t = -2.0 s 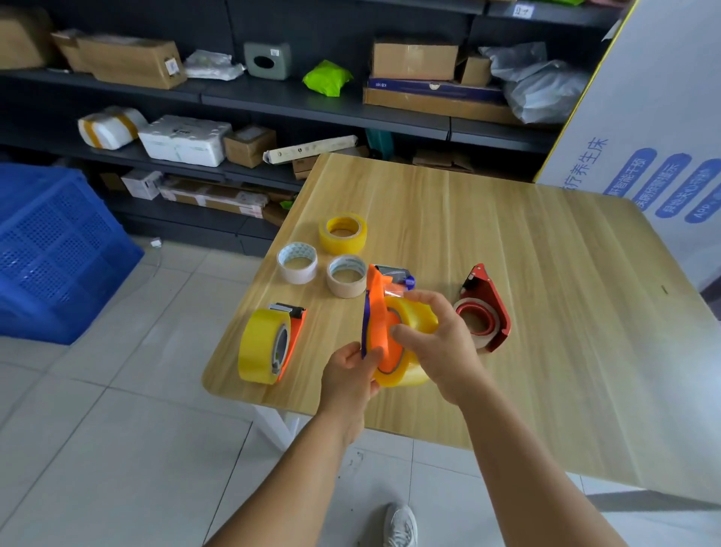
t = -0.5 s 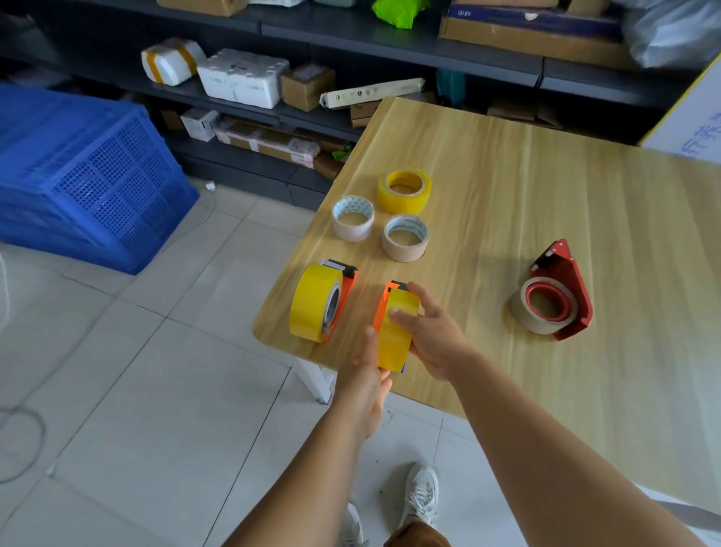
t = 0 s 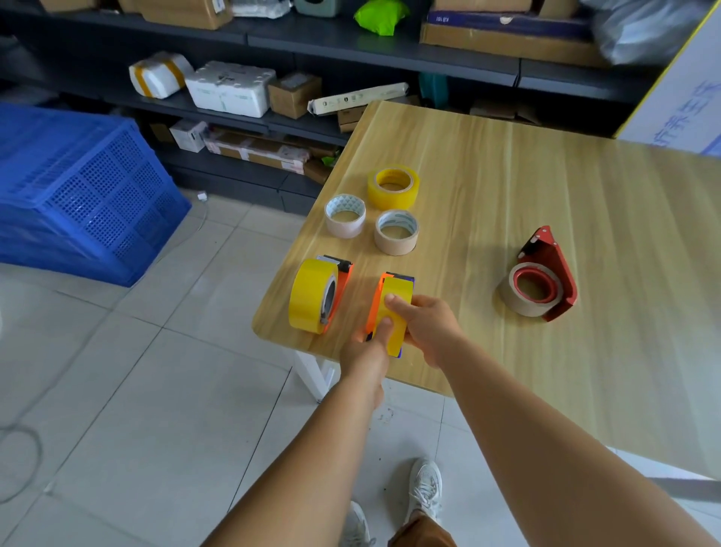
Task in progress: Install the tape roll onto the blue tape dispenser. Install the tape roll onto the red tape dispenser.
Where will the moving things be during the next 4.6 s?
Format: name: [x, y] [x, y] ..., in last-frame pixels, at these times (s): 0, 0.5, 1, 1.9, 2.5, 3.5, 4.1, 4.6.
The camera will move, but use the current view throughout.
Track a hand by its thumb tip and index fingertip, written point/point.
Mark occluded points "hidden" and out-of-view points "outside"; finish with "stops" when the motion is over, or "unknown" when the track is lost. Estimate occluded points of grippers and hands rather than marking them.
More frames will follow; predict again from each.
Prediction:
red tape dispenser: [544, 275] [544, 275] [544, 275] [540, 252] [534, 255] [538, 248] [525, 278] [525, 278]
thin beige tape roll with red core: [532, 290] [532, 290] [532, 290] [534, 278] [531, 272] [528, 266] [463, 237] [460, 240]
left hand: [386, 314]/[376, 322] [412, 324]/[376, 276] [490, 323]/[495, 270] [537, 299]/[526, 248] [543, 276]/[510, 235] [511, 250]/[503, 245] [456, 226]/[441, 218] [451, 219]/[437, 190]
right hand: [380, 296]/[385, 305] [417, 296]/[438, 279] [514, 318]/[540, 282] [575, 285]/[558, 243] [539, 295]/[552, 235] [529, 277]/[538, 224] [464, 251]/[465, 208] [449, 240]/[455, 192]

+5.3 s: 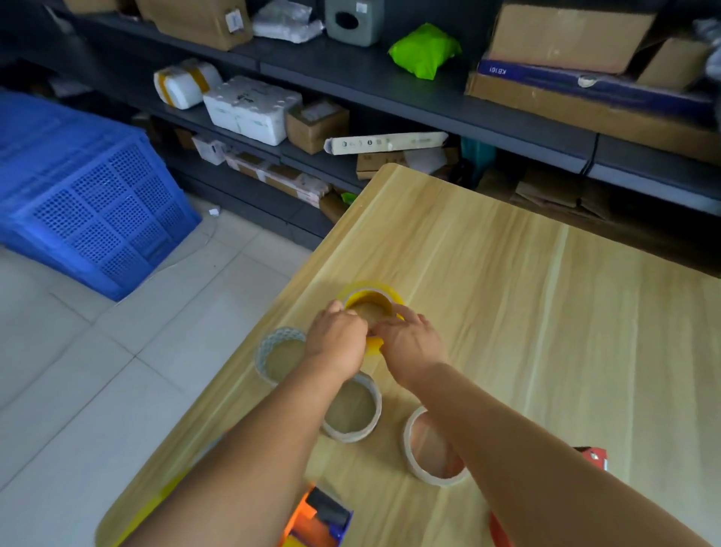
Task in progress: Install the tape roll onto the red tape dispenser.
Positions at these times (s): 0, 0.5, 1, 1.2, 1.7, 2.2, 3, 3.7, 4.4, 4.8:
yellow tape roll: [370, 310] [431, 315] [508, 390] [535, 431] [600, 475] [590, 493] [603, 499] [651, 510] outside outside
left hand: [359, 333]/[361, 324] [412, 319]/[381, 295] [476, 407]/[458, 356] [489, 444]/[492, 392] [591, 476]/[572, 400] [583, 497]/[595, 453] [603, 494]/[557, 420] outside/[599, 412] [627, 488]/[649, 468] outside/[643, 485]
right hand: [382, 336]/[366, 321] [445, 365]/[441, 356] [533, 425]/[589, 367] [557, 453]/[600, 394] [592, 506]/[636, 471] [589, 519]/[619, 484] [595, 525]/[656, 509] [594, 543]/[662, 535] outside/[619, 521] [680, 546]/[610, 527]

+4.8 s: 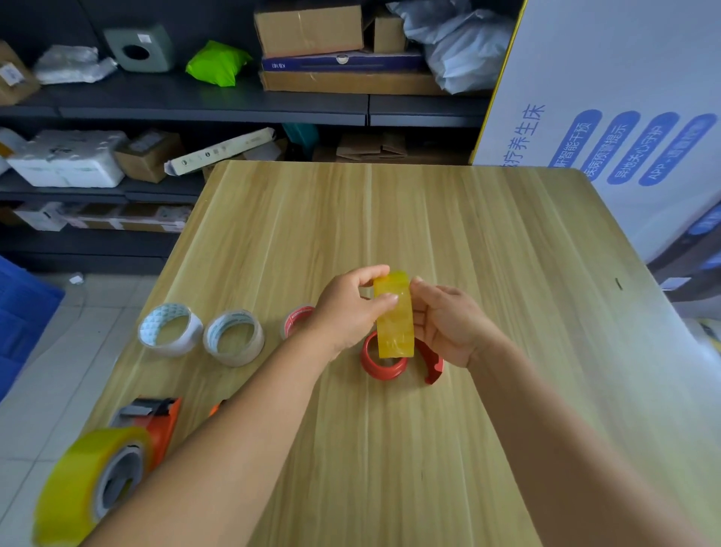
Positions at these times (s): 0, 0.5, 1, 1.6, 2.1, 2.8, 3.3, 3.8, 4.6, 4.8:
red tape dispenser: [403, 356] [403, 356] [403, 356] [403, 356] [403, 356] [403, 356] [403, 356] [403, 356] [397, 332] [397, 333]
yellow tape roll: [393, 315] [401, 321] [399, 299] [401, 322] [384, 308] [395, 313] [396, 318] [395, 329] [383, 350] [384, 351]
left hand: [396, 297]/[390, 265] [414, 315]/[398, 265] [417, 316]/[380, 249] [397, 317]/[402, 277] [394, 283]/[365, 276] [366, 294]/[364, 299] [360, 273]/[361, 287] [375, 312]/[363, 266] [364, 321]/[344, 319] [363, 330]/[343, 326]
right hand: [407, 282]/[383, 296] [408, 281]/[396, 296] [412, 280]/[393, 281] [408, 299]/[398, 281] [373, 329]/[385, 280] [406, 321]/[394, 287] [409, 310]/[390, 291] [415, 304]/[399, 306] [378, 380]/[397, 299] [382, 386]/[395, 310]

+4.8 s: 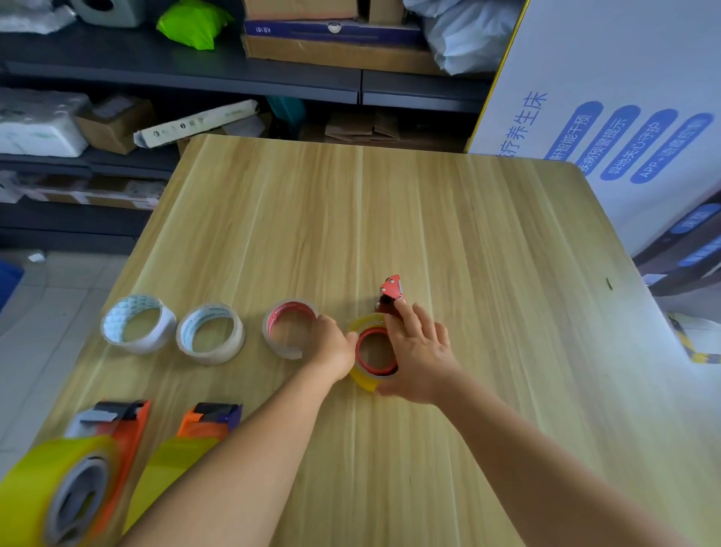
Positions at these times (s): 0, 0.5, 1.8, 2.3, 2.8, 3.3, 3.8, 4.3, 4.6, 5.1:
red tape dispenser: [388, 333] [403, 327] [428, 388] [410, 340] [412, 345] [426, 332] [422, 326] [443, 315] [446, 327] [449, 328]
yellow tape roll: [374, 351] [390, 344] [417, 355] [434, 347] [443, 352] [446, 345] [454, 340] [464, 329] [470, 343] [471, 348]
left hand: [352, 328]/[330, 323] [357, 339]/[343, 324] [406, 321]/[403, 333] [390, 289]/[389, 302] [375, 275]/[379, 289] [402, 244]/[409, 266] [407, 198]/[413, 218] [492, 196]/[491, 223] [478, 156]/[481, 180] [369, 195]/[377, 205]
right hand: [371, 388]/[386, 308] [368, 370]/[371, 341] [398, 367]/[425, 349] [419, 369]/[432, 337] [408, 348]/[439, 349] [428, 359]/[450, 335] [454, 364]/[463, 339] [445, 334]/[469, 321] [467, 358]/[474, 337] [479, 365]/[481, 339]

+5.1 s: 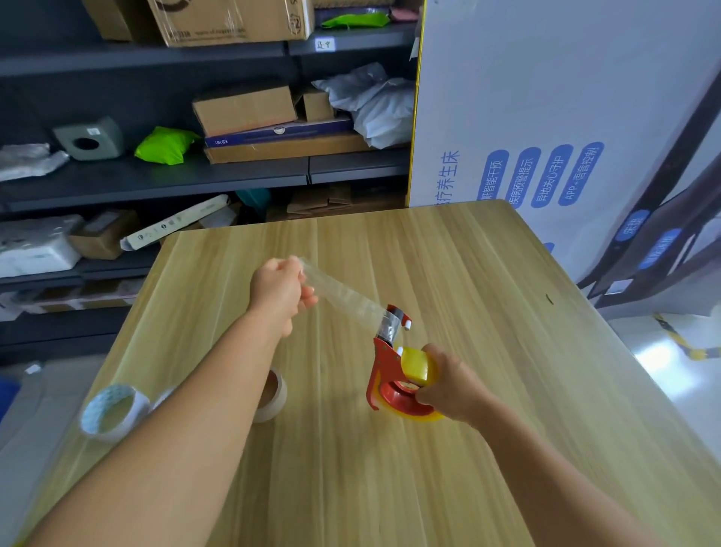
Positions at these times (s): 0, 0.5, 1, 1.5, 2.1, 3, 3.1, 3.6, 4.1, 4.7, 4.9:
red tape dispenser: [394, 367] [382, 352] [370, 345] [368, 333] [359, 335] [340, 365] [333, 379] [287, 510] outside outside outside
yellow tape roll: [412, 381] [398, 368] [385, 364] [381, 354] [384, 348] [363, 378] [356, 390] [315, 518] outside outside outside
left hand: [294, 264]/[302, 271] [303, 339]/[297, 332] [310, 346]/[321, 347] [331, 351]/[313, 331] [354, 369]/[333, 334] [346, 411]/[320, 386] [340, 427]/[325, 402] outside/[313, 530] outside outside outside
right hand: [421, 396]/[420, 371] [408, 381]/[402, 356] [394, 369]/[389, 349] [385, 356]/[387, 340] [374, 341]/[388, 285] [353, 350]/[354, 332] [345, 360]/[348, 343] [295, 475]/[300, 447] outside/[272, 520] [266, 532]/[261, 484] [258, 529]/[259, 482]

